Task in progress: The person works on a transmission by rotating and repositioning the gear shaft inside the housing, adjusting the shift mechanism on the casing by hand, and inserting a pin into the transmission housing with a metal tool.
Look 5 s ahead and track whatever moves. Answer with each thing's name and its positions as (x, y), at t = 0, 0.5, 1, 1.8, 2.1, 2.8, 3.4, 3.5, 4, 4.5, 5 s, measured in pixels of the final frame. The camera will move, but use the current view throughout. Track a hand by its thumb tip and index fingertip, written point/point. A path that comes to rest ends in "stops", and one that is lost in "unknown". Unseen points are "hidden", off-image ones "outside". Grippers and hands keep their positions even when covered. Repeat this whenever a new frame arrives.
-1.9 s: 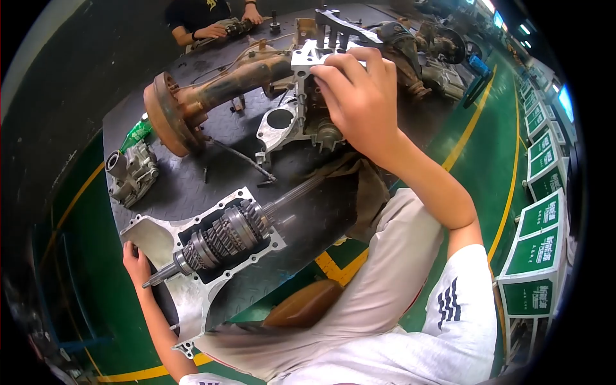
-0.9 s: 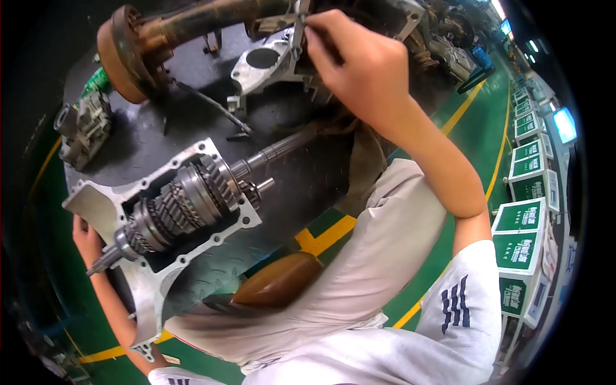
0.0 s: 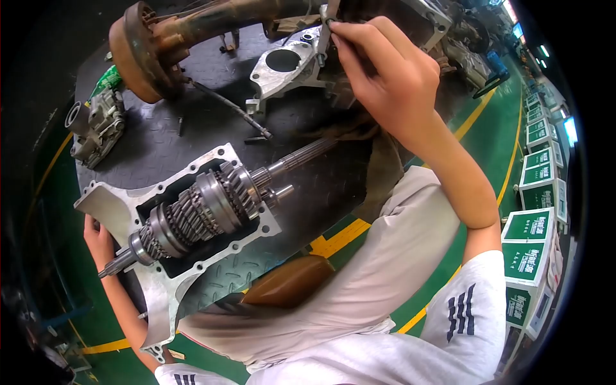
right hand: (340, 38)/(341, 29) (320, 68)/(337, 63) (315, 66)/(333, 70) (321, 75)/(338, 78) (352, 126)/(369, 128) (385, 90)/(404, 86) (387, 83)/(408, 75) (401, 60)/(426, 59) (411, 44)/(428, 54) (415, 45)/(417, 41) (416, 46)/(423, 44)

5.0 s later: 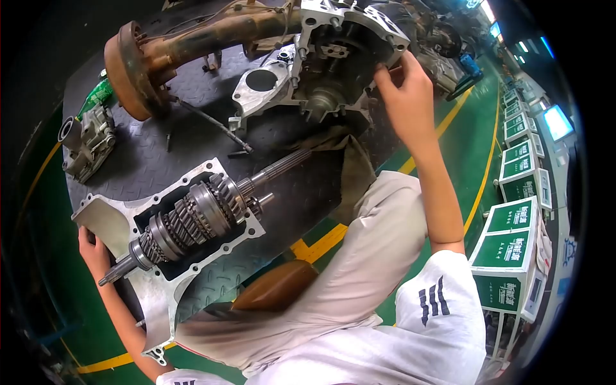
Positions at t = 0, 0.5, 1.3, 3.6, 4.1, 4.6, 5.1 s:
left hand: (96, 228)/(90, 221) (96, 228)/(89, 221) (96, 228)/(89, 220) (15, 199)/(11, 177) outside outside outside
right hand: (378, 64)/(386, 62) (368, 66)/(383, 67) (364, 61)/(377, 59) outside outside outside outside

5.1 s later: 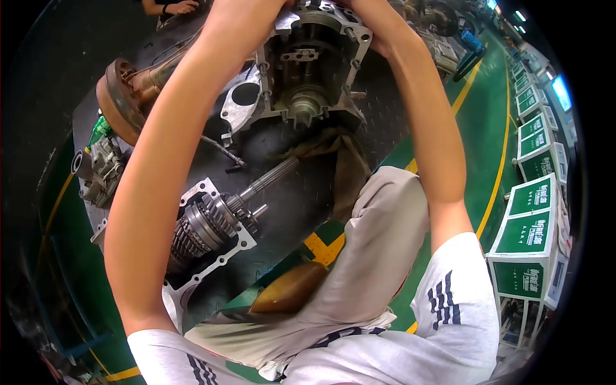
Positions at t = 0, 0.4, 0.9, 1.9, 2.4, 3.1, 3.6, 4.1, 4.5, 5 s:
left hand: outside (300, 1)/outside (306, 7)/outside (310, 25)/(258, 38) (278, 28)/(280, 16) (303, 17)/(291, 11) (294, 18)/(285, 13) outside outside outside
right hand: outside outside outside outside (360, 1)/(348, 2) (364, 2)/(349, 1) (363, 2)/(346, 0) stops

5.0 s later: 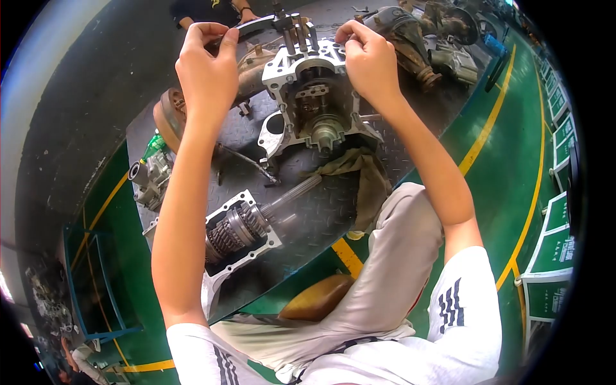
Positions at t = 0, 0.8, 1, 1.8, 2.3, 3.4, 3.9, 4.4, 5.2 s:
dark curved metal shift lever: (252, 25) (263, 39) (264, 41) (255, 24) (254, 18) (257, 23) (277, 26) (281, 33) (280, 32)
left hand: (232, 29)/(223, 31) (248, 43)/(242, 39) (251, 52)/(242, 51) (238, 31)/(227, 35) (238, 25)/(228, 29) (252, 31)/(235, 42) (283, 38)/(267, 40) (286, 47)/(271, 54) (285, 46)/(269, 40)

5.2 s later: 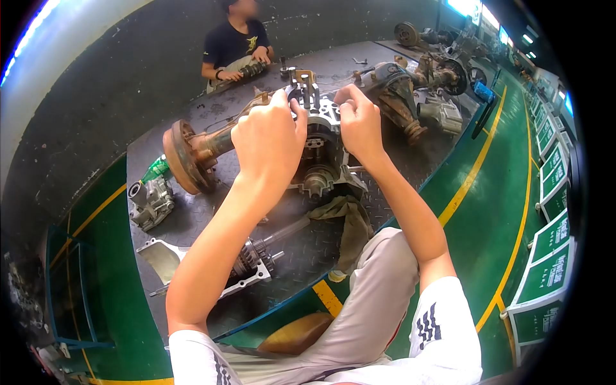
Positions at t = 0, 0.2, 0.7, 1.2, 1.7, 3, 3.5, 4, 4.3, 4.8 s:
aluminium transmission case half with shift rods: (318, 152) (316, 151) (319, 151) (316, 153) (318, 156) (292, 162) (301, 162) (306, 165) (335, 151) (386, 143)
dark curved metal shift lever: (292, 92) (290, 93) (293, 102) (292, 106) (293, 105) (289, 116) (299, 108) (297, 105) (355, 86) (428, 101)
left hand: (295, 106)/(281, 97) (292, 107)/(280, 97) (301, 124)/(284, 105) (300, 128)/(283, 107) (306, 129)/(284, 108) (126, 253)/(133, 253) (127, 327)/(136, 324) (340, 306)/(348, 299) (336, 296)/(344, 290) (348, 276)/(356, 270)
right hand: (347, 104)/(340, 102) (347, 105)/(340, 102) (347, 104)/(340, 102) (347, 105)/(340, 102) (347, 101)/(340, 100) (297, 86)/(309, 59) (282, 77)/(287, 70) (273, 73)/(281, 89) (335, 45)/(341, 65) (425, 66)/(421, 75)

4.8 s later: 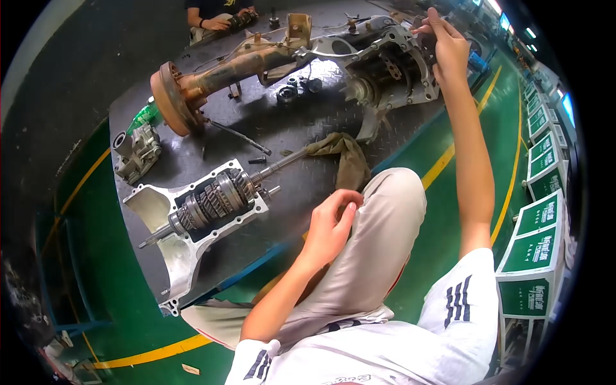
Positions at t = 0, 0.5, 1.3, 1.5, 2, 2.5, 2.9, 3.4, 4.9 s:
aluminium transmission case half with shift rods: (387, 75) (381, 66) (381, 60) (386, 63) (386, 63) (339, 98) stops
dark curved metal shift lever: (428, 43) (411, 19) (383, 11) (372, 18) (339, 44) (295, 83) (275, 98) (278, 97) (370, 86)
left hand: (353, 206)/(360, 201) (354, 223)/(367, 219) unknown
right hand: (426, 14)/(421, 21) (415, 4)/(415, 12) (391, 0)/(393, 6) outside/(392, 6) outside/(377, 5) (299, 68)/(288, 65) (297, 105)/(282, 101) (291, 117)/(283, 112) (377, 76)/(378, 69)

